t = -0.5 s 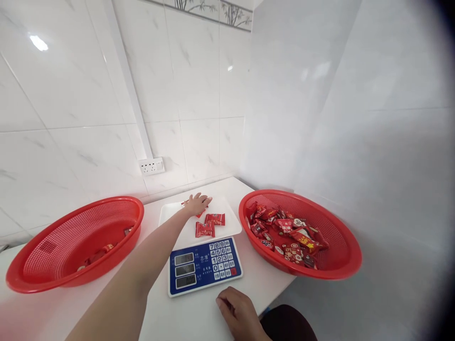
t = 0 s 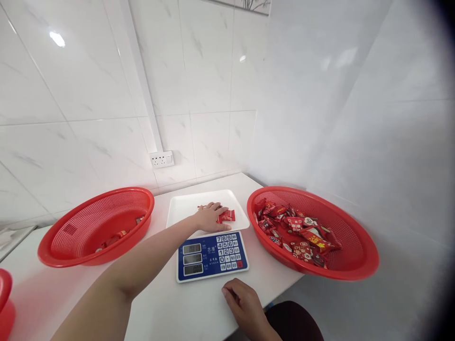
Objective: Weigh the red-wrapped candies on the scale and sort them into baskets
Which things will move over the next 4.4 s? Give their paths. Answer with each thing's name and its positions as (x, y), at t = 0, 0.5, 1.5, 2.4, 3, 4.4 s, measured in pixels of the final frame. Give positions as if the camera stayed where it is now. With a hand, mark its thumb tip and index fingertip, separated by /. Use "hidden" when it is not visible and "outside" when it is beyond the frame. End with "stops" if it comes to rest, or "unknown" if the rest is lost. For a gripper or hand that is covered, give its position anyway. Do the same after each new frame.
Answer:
large red candy packet with logo: hidden hidden (198, 217) (203, 220) (230, 261) (281, 206)
large red candy packet: (227, 216) (211, 220) (215, 217) stops
left hand: (231, 225)/(228, 209) (212, 221)/(213, 217) (199, 221)/(200, 211) (201, 223)/(200, 213) (221, 263)/(224, 256) (202, 245)/(204, 249)
right hand: (225, 288)/(223, 297) (225, 289)/(223, 298) (225, 290)/(224, 298) (225, 287)/(223, 292) (243, 253)/(242, 271) (294, 200)/(287, 207)

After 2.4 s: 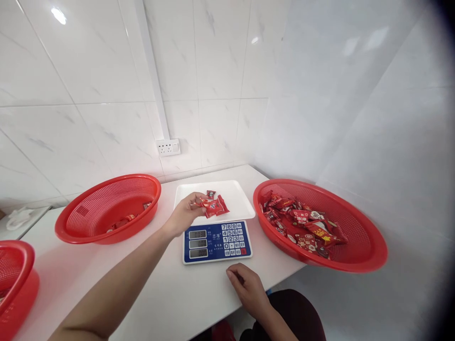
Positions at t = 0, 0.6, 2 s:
large red candy packet with logo: (211, 207) (238, 246) (289, 198)
left hand: (209, 209)/(208, 200) (230, 247)/(232, 241) (211, 230)/(212, 234)
right hand: (230, 270)/(227, 275) (252, 240)/(250, 256) (306, 191)/(297, 198)

